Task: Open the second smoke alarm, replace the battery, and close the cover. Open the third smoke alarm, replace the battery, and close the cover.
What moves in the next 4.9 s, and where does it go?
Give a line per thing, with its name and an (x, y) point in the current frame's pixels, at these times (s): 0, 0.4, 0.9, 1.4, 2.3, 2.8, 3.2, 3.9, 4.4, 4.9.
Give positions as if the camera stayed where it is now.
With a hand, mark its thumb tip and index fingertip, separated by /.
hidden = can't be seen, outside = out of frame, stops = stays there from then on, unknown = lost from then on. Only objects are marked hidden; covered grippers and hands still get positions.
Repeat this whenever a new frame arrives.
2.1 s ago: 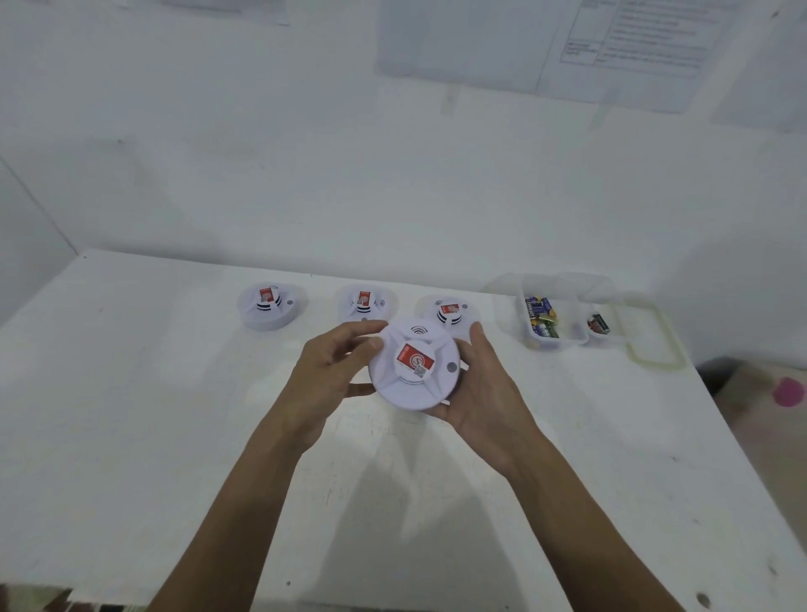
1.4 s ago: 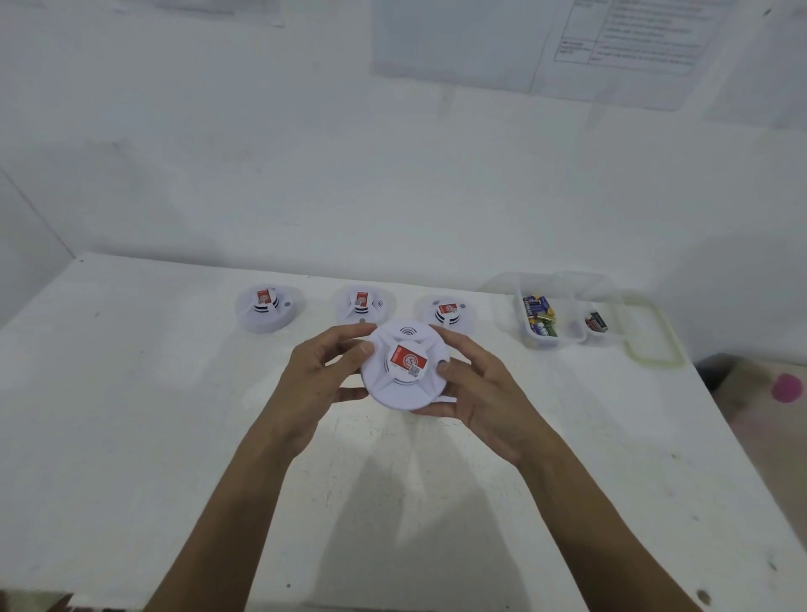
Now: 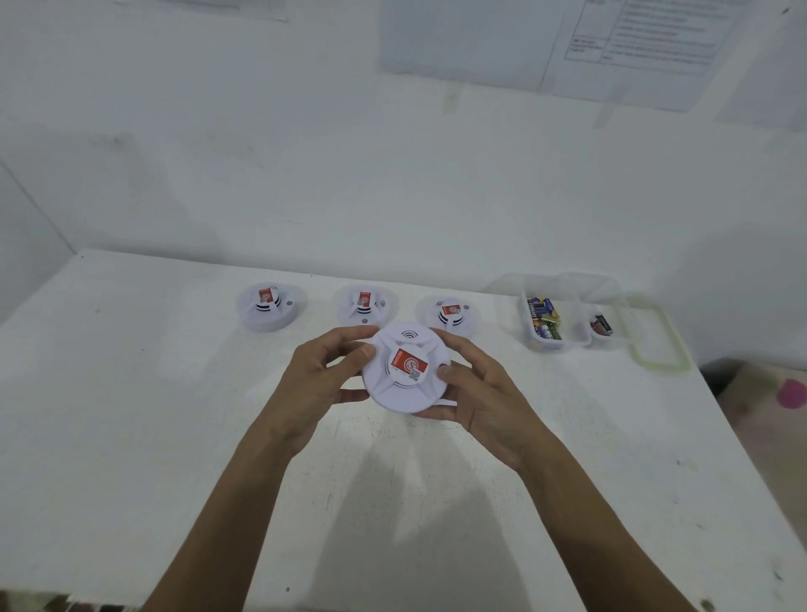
white round smoke alarm: (406, 367) (384, 361) (321, 378) (318, 392) stops
white round smoke alarm: (450, 315) (450, 315) (450, 315) (450, 315) (450, 315) (451, 318) (454, 304) (435, 368) (431, 410) (429, 407)
white cover plate: hidden hidden hidden hidden hidden hidden hidden (443, 366) (441, 411) (439, 410)
left hand: (369, 346)/(377, 329) (347, 344)/(354, 328) (289, 371)/(295, 361) (287, 387)/(294, 376) (418, 316)/(418, 310) (432, 322)/(438, 327) (426, 299)/(422, 289) (393, 335)/(441, 331) (397, 378)/(453, 363) (395, 379)/(455, 367)
right hand: (437, 366)/(426, 335) (417, 361)/(416, 342) (347, 374)/(347, 365) (341, 387)/(339, 385) (469, 316)/(462, 312) (472, 329)/(477, 332) (477, 308)/(482, 302) (454, 391)/(444, 367) (403, 431)/(459, 370) (404, 430)/(461, 366)

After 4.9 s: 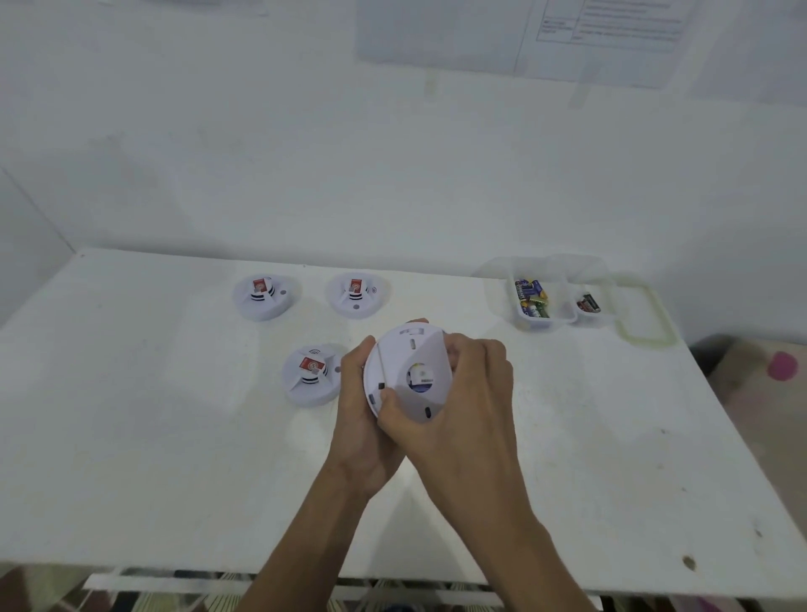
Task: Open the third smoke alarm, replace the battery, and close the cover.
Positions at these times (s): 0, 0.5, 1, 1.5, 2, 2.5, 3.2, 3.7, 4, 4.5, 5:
white round smoke alarm: (407, 372) (411, 372) (416, 357) (406, 353) (399, 351) (400, 357) (396, 355) (399, 356) (394, 356) (391, 363) (392, 356)
white cover plate: (415, 374) (420, 374) (424, 360) (422, 350) (492, 358) (457, 443) (455, 450) stops
blue and yellow battery: hidden hidden hidden hidden (401, 363) (402, 369) (398, 367) (389, 372) (391, 371) (396, 373) (410, 347)
left hand: (375, 347)/(431, 335) (382, 346)/(431, 331) (387, 337)/(439, 325) (377, 329)/(426, 323) (380, 326)/(414, 312) (376, 327)/(421, 318) (372, 331)/(411, 315) (367, 332)/(415, 323) (371, 333)/(413, 324) (363, 332)/(406, 332) (360, 329)/(405, 324)
right hand: (382, 392)/(436, 332) (388, 388)/(441, 322) (391, 378)/(436, 318) (396, 371)/(431, 324) (502, 341)/(490, 345) (461, 437)/(468, 452) (446, 368)/(448, 370) (407, 373)/(396, 362) (404, 364)/(385, 365) (402, 369)/(383, 368) (404, 357)/(405, 341)

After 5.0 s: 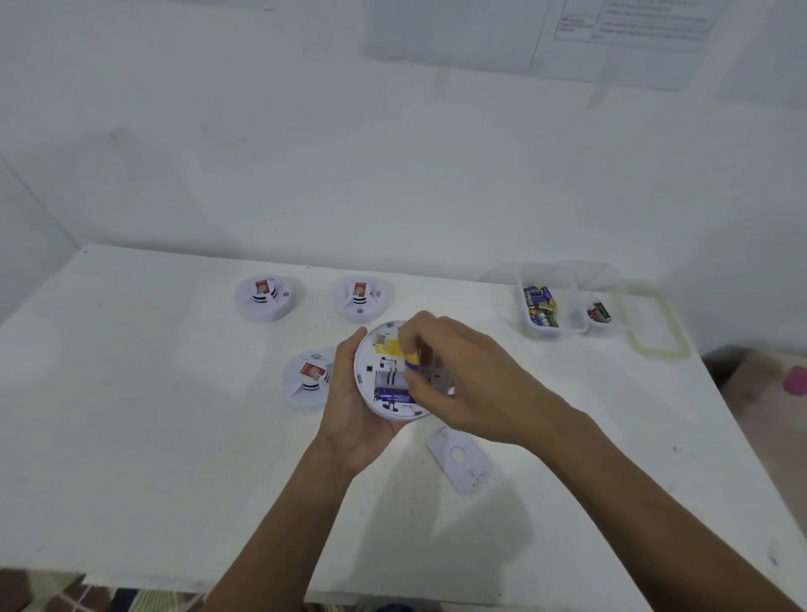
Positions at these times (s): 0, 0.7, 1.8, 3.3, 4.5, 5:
white round smoke alarm: (395, 370) (383, 351) (384, 350) (535, 328) (514, 329) (515, 327)
blue and yellow battery: (414, 362) (444, 376) (443, 377) (603, 303) (588, 291) (588, 291)
blue and yellow battery: (393, 396) (382, 379) (389, 378) hidden (588, 297) (588, 297)
left hand: (362, 340)/(409, 337) (345, 322)/(395, 304) (343, 328)/(378, 303) (517, 299)/(525, 298) (487, 307)/(502, 300) (510, 299)/(500, 302)
right hand: (407, 372)/(409, 356) (396, 371)/(414, 376) (396, 357)/(419, 363) (601, 288)/(600, 283) (536, 295)/(536, 301) (533, 313)/(545, 311)

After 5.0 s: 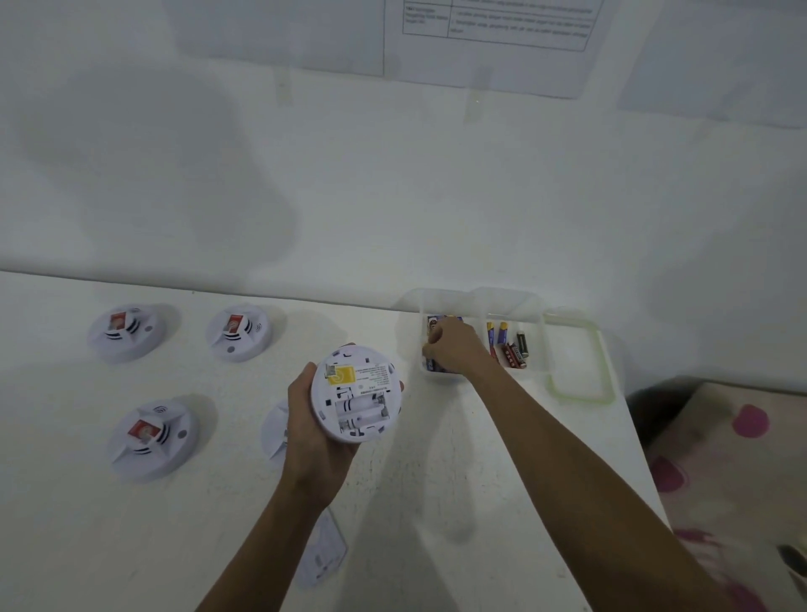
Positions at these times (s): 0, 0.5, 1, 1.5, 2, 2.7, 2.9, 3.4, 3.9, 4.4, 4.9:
white round smoke alarm: (357, 394) (358, 395) (348, 395) (342, 397) (261, 403) (97, 441) (93, 449) (140, 450) (119, 456) (116, 439) (135, 424)
blue and yellow battery: hidden hidden hidden hidden (344, 349) (86, 448) (88, 462) (113, 483) (123, 468) (118, 453) (133, 438)
blue and yellow battery: hidden hidden hidden hidden (394, 352) hidden hidden hidden (111, 456) (65, 467) (79, 473)
left hand: (328, 367)/(361, 353) (331, 375)/(362, 358) (318, 369)/(348, 355) (307, 366)/(350, 354) (221, 366)/(283, 349) (62, 392)/(132, 386) (62, 398)/(119, 394) (98, 401)/(165, 393) (91, 408)/(107, 423) (79, 399)/(118, 393) (69, 397)/(153, 368)
right hand: (433, 352)/(440, 354) (445, 340)/(451, 340) (435, 353)/(450, 344) (438, 336)/(442, 334) (355, 339)/(355, 323) (102, 452)/(77, 438) (91, 467)/(72, 444) (107, 485)/(88, 467) (96, 470)/(79, 429) (56, 475)/(65, 443) (89, 474)/(102, 464)

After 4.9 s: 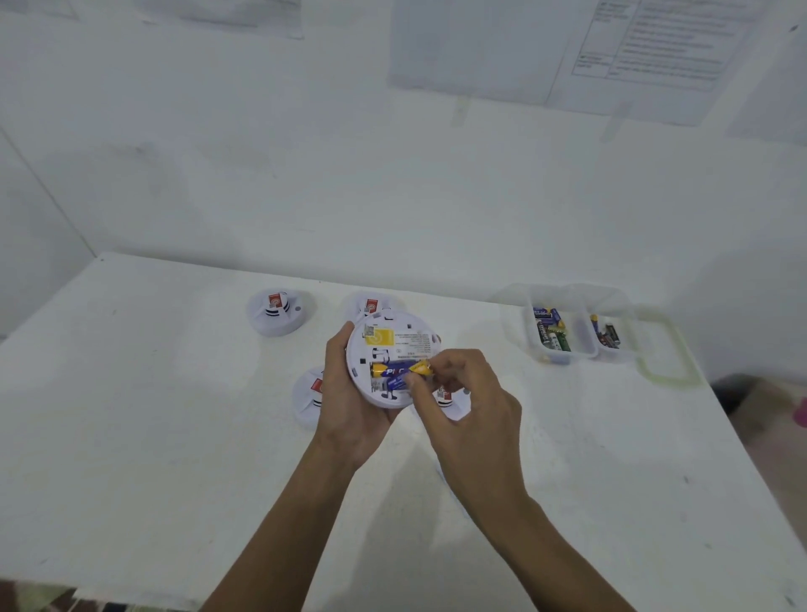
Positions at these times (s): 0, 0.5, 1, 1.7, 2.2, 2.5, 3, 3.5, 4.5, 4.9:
white round smoke alarm: (392, 358) (389, 353) (385, 353) (384, 381) (389, 387) (383, 388) (387, 384) (388, 378) (380, 370) (381, 364)
white cover plate: (468, 483) (468, 483) (468, 483) (468, 483) (459, 470) (459, 435) (423, 378) (392, 376) (383, 369) (383, 362)
blue and yellow battery: (391, 368) (391, 364) (387, 365) (385, 393) (390, 399) (384, 400) (383, 397) hidden hidden hidden
blue and yellow battery: (409, 375) (393, 377) (388, 379) (384, 407) (389, 414) (383, 414) (382, 410) hidden hidden hidden
left hand: (355, 333)/(396, 318) (351, 331)/(399, 320) (354, 323)/(393, 313) (365, 353)/(393, 345) (359, 357)/(380, 350) (355, 356)/(384, 346) (357, 356)/(388, 348) (351, 356)/(394, 350) (342, 350)/(385, 343) (343, 343)/(383, 334)
right hand: (410, 378)/(431, 367) (404, 385)/(420, 378) (404, 380)/(408, 380) (450, 443)/(470, 424) (445, 475)/(474, 452) (457, 454)/(474, 466) (401, 391)/(435, 389) (361, 385)/(398, 357) (362, 383)/(387, 352) (355, 374)/(383, 346)

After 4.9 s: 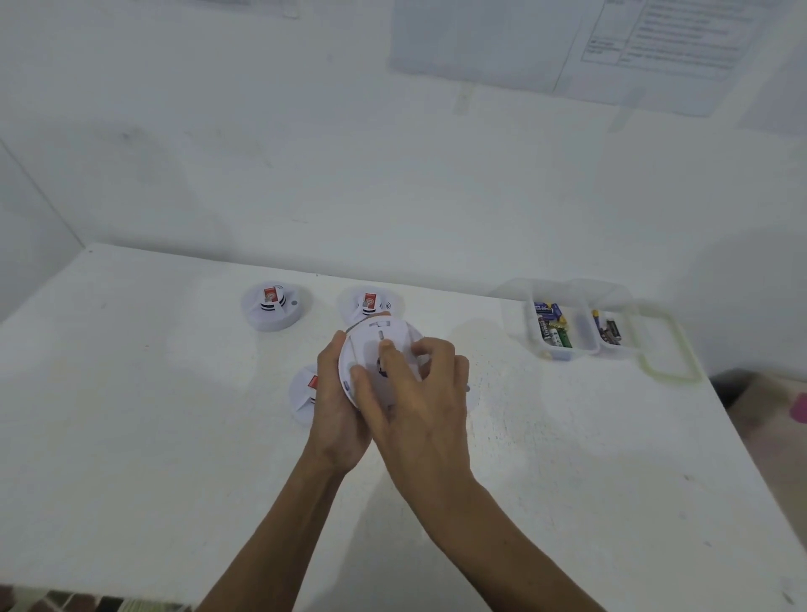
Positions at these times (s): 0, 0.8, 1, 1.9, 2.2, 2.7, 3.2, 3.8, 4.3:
white round smoke alarm: (381, 363) (376, 371) (382, 370) (379, 373) (387, 366) (411, 363) (419, 357) stops
white cover plate: (383, 361) (381, 367) (390, 372) (385, 378) (397, 367) hidden hidden hidden hidden
left hand: (342, 342)/(383, 332) (343, 339)/(397, 330) (350, 343)/(394, 323) (347, 350)/(384, 329) (360, 334)/(391, 320) (380, 314)/(406, 311) (376, 336)/(388, 312) (378, 343)/(387, 319) (379, 343)/(388, 320)
right hand: (355, 375)/(383, 345) (388, 395)/(381, 356) (371, 374)/(391, 336) (352, 369)/(395, 328) (379, 370)/(400, 330) (431, 353)/(419, 337) (463, 351)/(432, 340) (455, 361)/(444, 333) (455, 360)/(444, 334)

